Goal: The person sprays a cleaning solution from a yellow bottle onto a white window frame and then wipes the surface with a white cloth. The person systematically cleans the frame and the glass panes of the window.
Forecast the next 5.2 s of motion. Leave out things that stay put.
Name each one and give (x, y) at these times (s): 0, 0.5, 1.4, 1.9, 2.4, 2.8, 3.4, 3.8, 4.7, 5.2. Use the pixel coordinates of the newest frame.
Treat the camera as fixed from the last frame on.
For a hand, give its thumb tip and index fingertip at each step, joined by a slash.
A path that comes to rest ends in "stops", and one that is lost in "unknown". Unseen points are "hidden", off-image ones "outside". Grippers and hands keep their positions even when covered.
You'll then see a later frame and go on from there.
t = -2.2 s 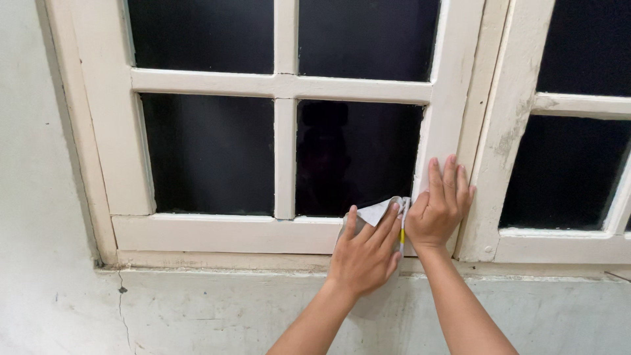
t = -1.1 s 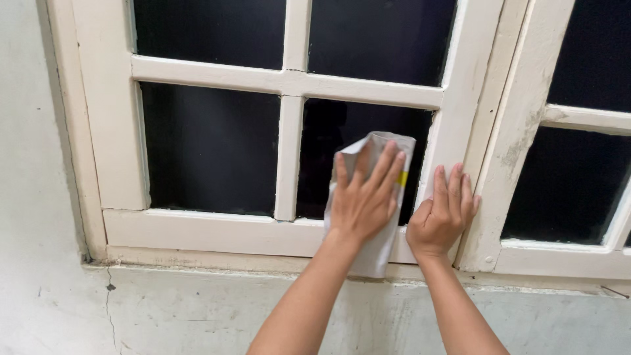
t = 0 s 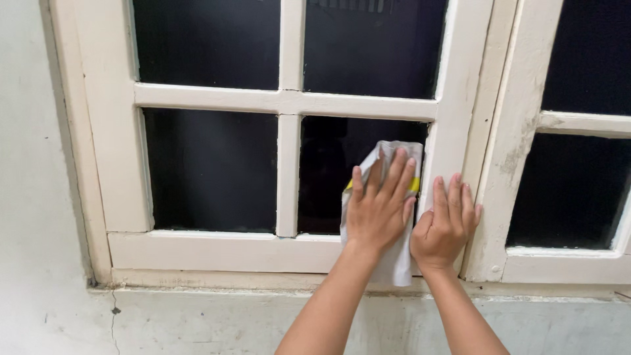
white cloth with yellow stripe: (386, 205) (339, 190) (336, 187) (397, 185) (368, 184) (335, 182) (394, 185) (382, 186) (379, 189) (349, 187)
left hand: (413, 196)/(409, 158) (364, 179)/(350, 138) (355, 178)/(333, 138) (422, 172)/(422, 136) (394, 173)/(396, 130) (358, 167)/(339, 127) (421, 168)/(412, 130) (409, 181)/(412, 140) (406, 179)/(403, 139) (379, 180)/(375, 139)
right hand: (432, 208)/(437, 179) (436, 210)/(439, 181) (431, 165)/(442, 131) (433, 162)/(440, 132) (435, 165)/(444, 132) (437, 167)/(444, 134) (438, 169)/(441, 136) (439, 173)/(439, 140) stops

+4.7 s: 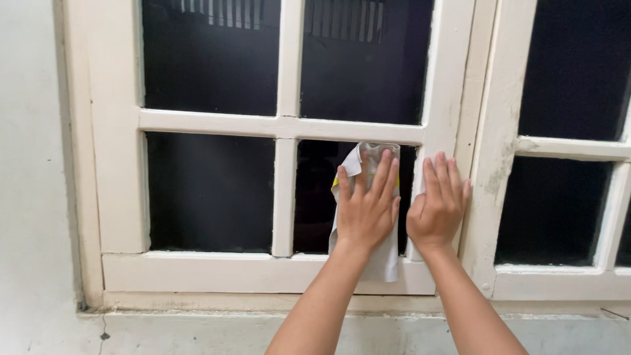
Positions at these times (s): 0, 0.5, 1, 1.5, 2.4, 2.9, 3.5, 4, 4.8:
white cloth with yellow stripe: (371, 207) (342, 205) (362, 197) (366, 206) (381, 211) (346, 213) (326, 264) (325, 204) (357, 212)
left hand: (396, 197)/(392, 159) (370, 198)/(366, 158) (389, 192)/(379, 153) (392, 202)/(393, 164) (406, 203)/(396, 167) (369, 209)/(363, 172) (354, 263)/(326, 226) (350, 195)/(323, 154) (383, 203)/(369, 164)
right hand: (428, 193)/(427, 160) (427, 195)/(425, 162) (424, 197)/(428, 165) (427, 202)/(425, 171) (426, 205)/(427, 175) stops

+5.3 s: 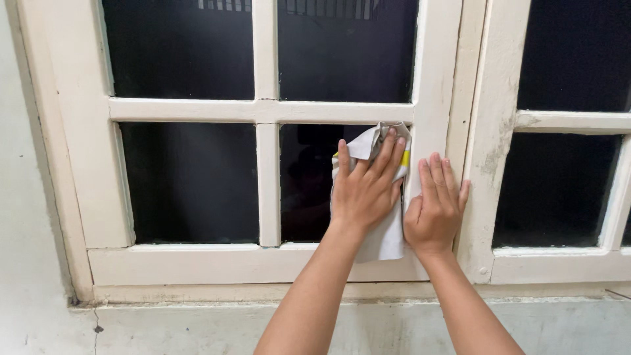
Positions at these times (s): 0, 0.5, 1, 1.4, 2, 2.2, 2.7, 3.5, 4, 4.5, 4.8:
white cloth with yellow stripe: (376, 189) (313, 190) (362, 194) (377, 217) (360, 267) (338, 274) (308, 267) (298, 269) (369, 277) (325, 286) (318, 286)
left hand: (398, 182)/(401, 139) (337, 178)/(311, 136) (384, 181)/(381, 140) (394, 210)/(405, 173) (385, 268)/(393, 237) (356, 273)/(361, 240) (322, 261)/(321, 223) (318, 274)/(314, 238) (391, 276)/(386, 242) (331, 269)/(335, 242) (322, 269)/(322, 242)
right hand: (425, 196)/(422, 163) (427, 196)/(424, 163) (425, 195)/(423, 162) (426, 196)/(425, 163) (429, 197)/(427, 164) (428, 198)/(426, 165) (427, 235)/(427, 202) (409, 244)/(424, 209) (429, 260)/(415, 216) (415, 251)/(425, 219) (414, 254)/(425, 222)

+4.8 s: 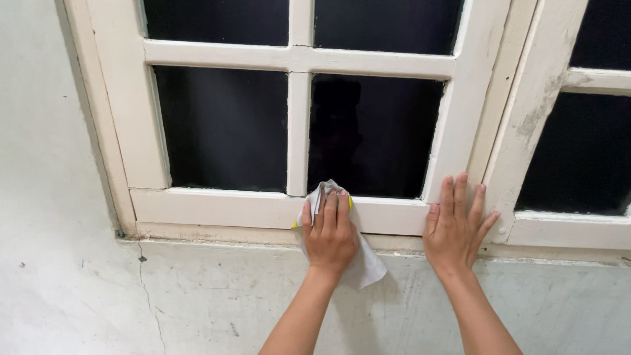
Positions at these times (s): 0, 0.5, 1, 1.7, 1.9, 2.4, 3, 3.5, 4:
white cloth with yellow stripe: (338, 232) (402, 231) (348, 229) (266, 222) (269, 199) (258, 162) (217, 164) (250, 149) (201, 149)
left hand: (342, 217)/(343, 192) (420, 214)/(418, 190) (353, 223)/(363, 199) (277, 213)/(268, 182) (278, 193)/(272, 160) (276, 152)/(271, 119) (226, 146)/(208, 117) (280, 140)/(278, 107) (222, 133)/(192, 100)
right hand: (432, 206)/(447, 176) (433, 204)/(449, 176) (434, 212)/(447, 182) (299, 197)/(296, 174) (294, 172)/(286, 147) (283, 143)/(277, 126) (297, 135)/(287, 122) (296, 139)/(297, 106) (299, 139)/(299, 105)

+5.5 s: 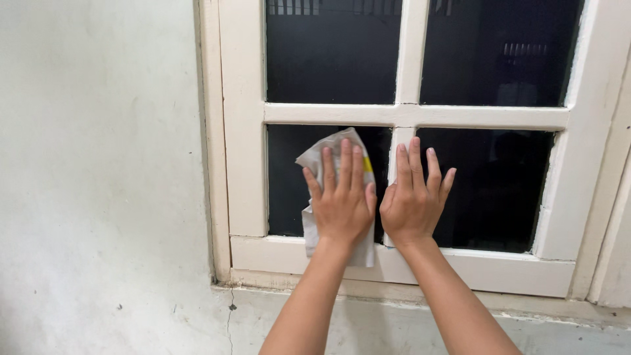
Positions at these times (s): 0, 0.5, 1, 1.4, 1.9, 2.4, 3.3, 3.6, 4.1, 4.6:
white cloth with yellow stripe: (338, 193) (300, 196) (287, 210) (275, 229) (290, 239) (349, 235) (351, 236) (355, 194) (349, 234) (286, 259)
left hand: (371, 182)/(356, 147) (330, 191)/(323, 155) (314, 207)/(302, 170) (300, 229)/(287, 194) (311, 243)/(308, 218) (379, 239)/(379, 211) (379, 233)/(384, 205) (385, 182)/(387, 151) (373, 226)/(380, 197) (296, 249)/(299, 225)
right hand: (398, 182)/(401, 148) (399, 185)/(402, 153) (398, 199)/(402, 169) (397, 212)/(401, 180) (399, 214)/(401, 181) (397, 217)/(398, 186) stops

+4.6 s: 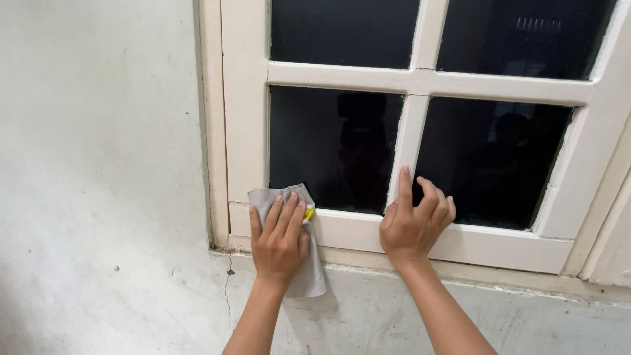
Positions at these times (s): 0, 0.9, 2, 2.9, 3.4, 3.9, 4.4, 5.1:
white cloth with yellow stripe: (288, 235) (329, 236) (368, 238) (458, 188) (414, 230) (405, 216) (392, 232) (423, 262)
left hand: (298, 225)/(302, 201) (344, 227)/(347, 208) (379, 223)/(380, 209) (351, 224)/(354, 206) (345, 221)/(344, 221) stops
right hand: (402, 199)/(405, 169) (401, 202)/(404, 175) (401, 217)/(398, 211) (451, 196)/(457, 173) (397, 217)/(398, 191) (380, 213)/(385, 179) (374, 231)/(389, 196) (384, 247)/(383, 228)

